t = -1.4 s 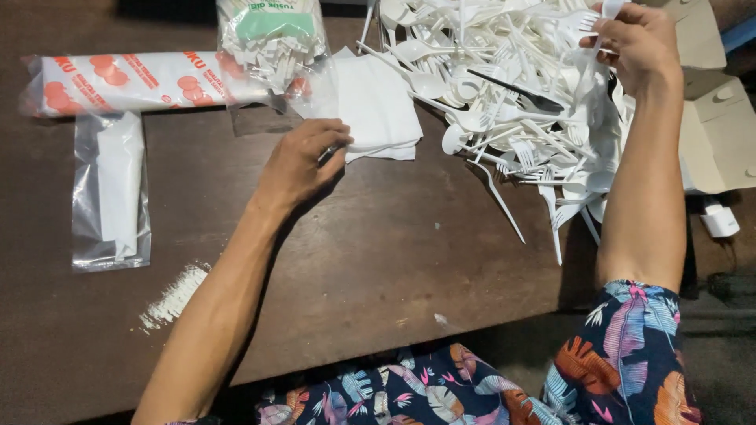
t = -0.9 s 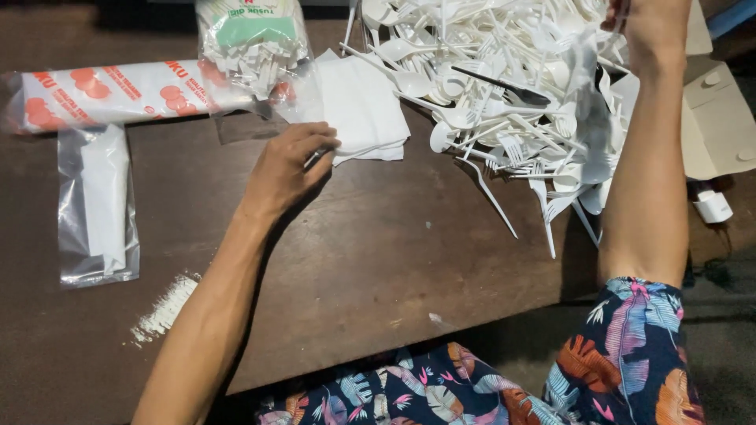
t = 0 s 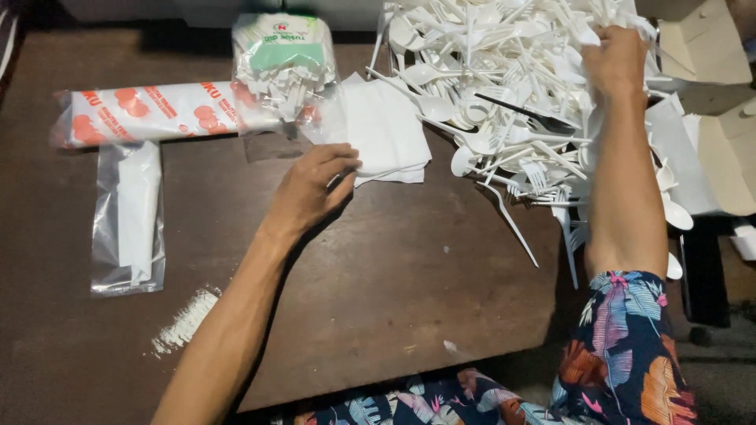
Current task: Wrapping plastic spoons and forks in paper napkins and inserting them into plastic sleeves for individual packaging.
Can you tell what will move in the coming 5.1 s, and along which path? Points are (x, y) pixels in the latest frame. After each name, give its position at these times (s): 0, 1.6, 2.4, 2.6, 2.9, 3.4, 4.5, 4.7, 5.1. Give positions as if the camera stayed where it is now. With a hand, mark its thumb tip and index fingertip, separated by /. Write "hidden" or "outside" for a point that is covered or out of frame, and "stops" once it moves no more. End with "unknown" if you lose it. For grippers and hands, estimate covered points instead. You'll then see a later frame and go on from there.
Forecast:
white paper napkin: (385, 128) (385, 128) (385, 128) (385, 128) (385, 128) (380, 108) (341, 202) (329, 213) (330, 228)
paper-wrapped toothpick: (338, 178) (343, 162) (332, 151) (334, 148) hidden hidden hidden hidden hidden
left hand: (355, 178)/(360, 165) (355, 165)/(355, 154) (341, 153)/(346, 140) (345, 154)/(348, 142) (427, 168)/(393, 141) (424, 141)/(396, 140) (299, 216)/(289, 228) (292, 239)/(285, 246) (303, 235)/(281, 212)
right hand: (591, 49)/(593, 41) (551, 28)/(560, 10) (447, 136)/(466, 121) (450, 137)/(461, 109) (456, 136)/(462, 116) (455, 129)/(462, 113) (456, 129)/(462, 113) (461, 125)/(470, 120) (460, 123)/(467, 115)

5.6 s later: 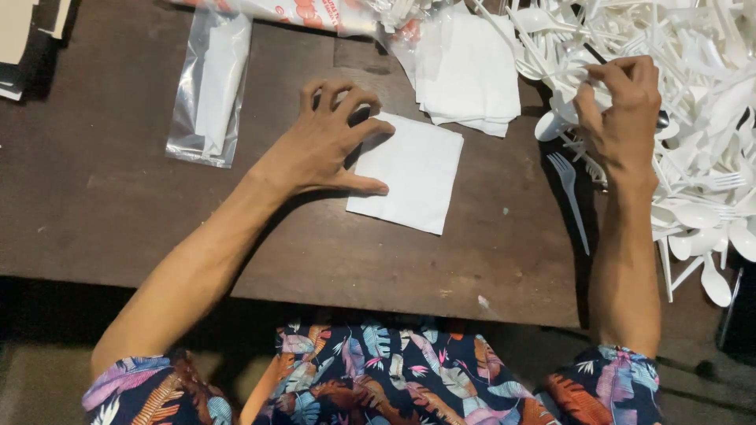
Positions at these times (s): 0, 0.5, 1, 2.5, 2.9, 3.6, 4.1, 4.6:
white plastic fork: (579, 78) (469, 144) (399, 179) (395, 193) stops
white plastic spoon: hidden hidden hidden (580, 108) (541, 115) (410, 175) (411, 172) (411, 166)
left hand: (384, 196)/(384, 130) (384, 225)/(381, 141) (364, 190)/(354, 148) (377, 147)/(359, 138) (376, 146)/(359, 146) (370, 149)/(353, 150) stops
right hand: (588, 83)/(586, 71) (462, 142)/(465, 120) (391, 179)/(395, 160) (584, 106)/(596, 92) (549, 94)/(556, 68) (391, 149)/(399, 139) (389, 149)/(402, 137) (425, 145)/(434, 141)

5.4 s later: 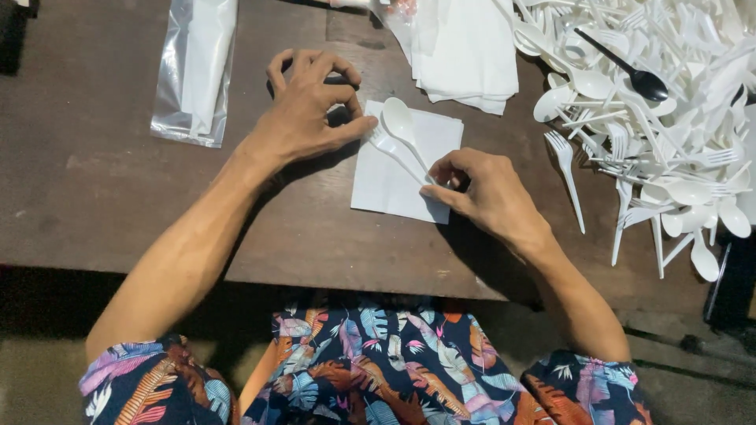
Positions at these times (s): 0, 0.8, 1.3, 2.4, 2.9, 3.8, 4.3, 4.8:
white paper napkin: (405, 163) (413, 163) (420, 159) (441, 145) (443, 143) (444, 156) (438, 153) (431, 137)
white plastic fork: (399, 159) (411, 168) (417, 171) hidden hidden hidden hidden hidden
left hand: (374, 127)/(350, 129) (362, 206)/(365, 195) (393, 180)/(389, 171) (415, 132)/(426, 132) (419, 146)/(418, 139) (420, 148)/(418, 142) (416, 155)/(414, 137) (410, 143)/(410, 126)
right hand: (425, 192)/(435, 177) (453, 134)/(462, 130) (450, 132)/(457, 111) (453, 115)/(461, 92) (453, 114)/(461, 91) (451, 129)/(453, 113) (449, 142)/(448, 130) (433, 158)/(429, 149)

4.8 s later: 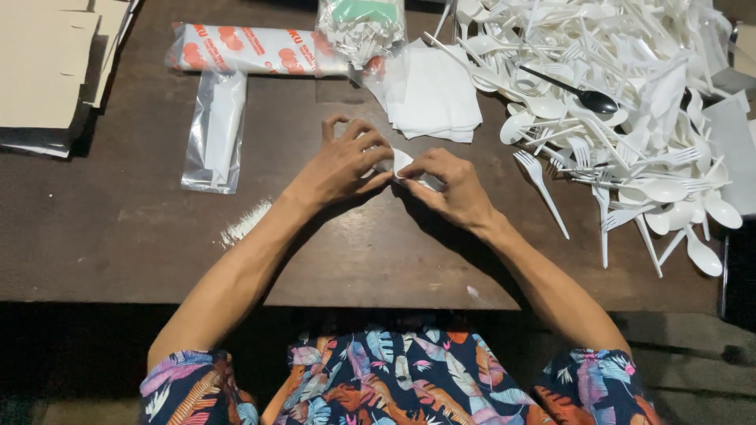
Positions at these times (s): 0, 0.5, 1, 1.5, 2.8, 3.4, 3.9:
white paper napkin: (405, 165) (402, 163) (412, 183) (403, 174) (428, 121) (435, 110) (429, 115)
white plastic spoon: hidden hidden hidden hidden (444, 72) (458, 64) (447, 68)
left hand: (390, 173)/(389, 159) (388, 178)/(392, 168) (383, 183)/(383, 179) (376, 187)/(382, 179) (421, 106)/(417, 100) (418, 123)/(422, 97) (414, 128)/(421, 101)
right hand: (407, 181)/(402, 174) (396, 196)/(397, 189) (408, 173)/(413, 156) (391, 184)/(407, 170) (423, 122)/(429, 112) (431, 117)/(437, 110) (428, 117)/(430, 111)

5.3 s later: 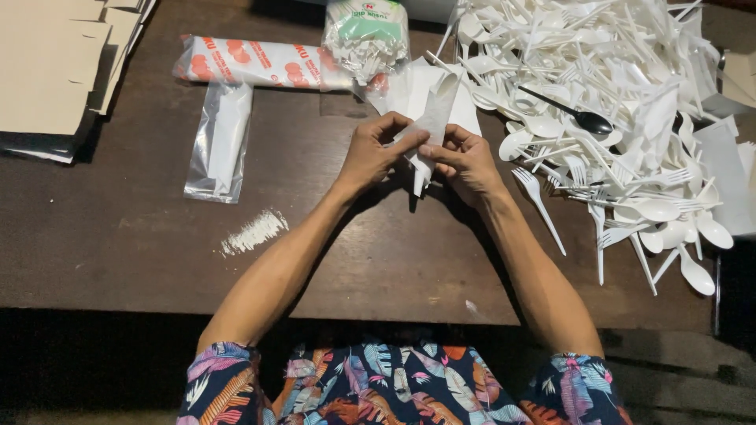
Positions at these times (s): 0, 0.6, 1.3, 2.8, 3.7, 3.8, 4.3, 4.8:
white paper napkin: (431, 130) (433, 126) (434, 126) (435, 139) (323, 74) (301, 64) (291, 63) (291, 63)
clear toothpick bag with green label: (366, 42) (366, 42) (366, 42) (366, 42) (366, 42) (366, 42) (367, 26) (371, 26)
left hand: (427, 133)/(418, 129) (420, 122)/(400, 121) (427, 131)/(428, 118) (430, 159)/(426, 145) (327, 93)/(327, 92) (310, 83)/(310, 81) (299, 75)/(302, 79) (298, 74)/(300, 81)
right hand: (420, 151)/(429, 135) (428, 139)/(433, 131) (426, 142)/(438, 132) (439, 137)/(441, 133) (359, 128)/(352, 118) (346, 117)/(336, 107) (360, 78)/(361, 75) (377, 89)/(364, 80)

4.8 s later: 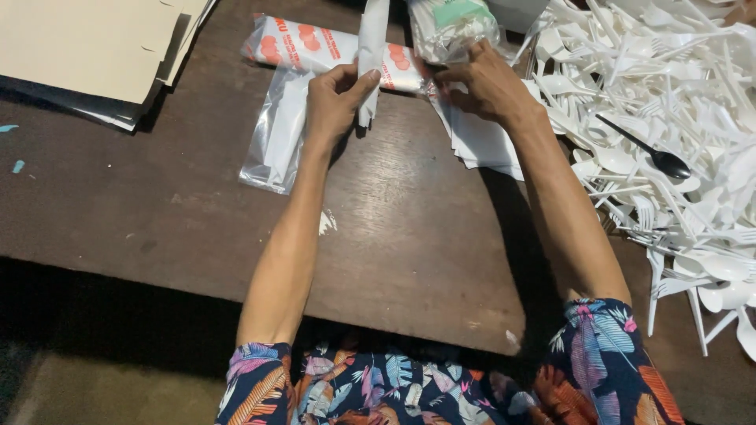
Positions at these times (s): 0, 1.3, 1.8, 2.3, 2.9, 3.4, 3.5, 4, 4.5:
right hand: (446, 94)/(434, 83) (427, 71)/(430, 80) (425, 76)/(430, 84) (411, 75)/(423, 77) (425, 75)/(419, 77) (421, 63)/(413, 73) (423, 63)/(414, 73) (422, 69)/(422, 71) (420, 72)/(424, 80)

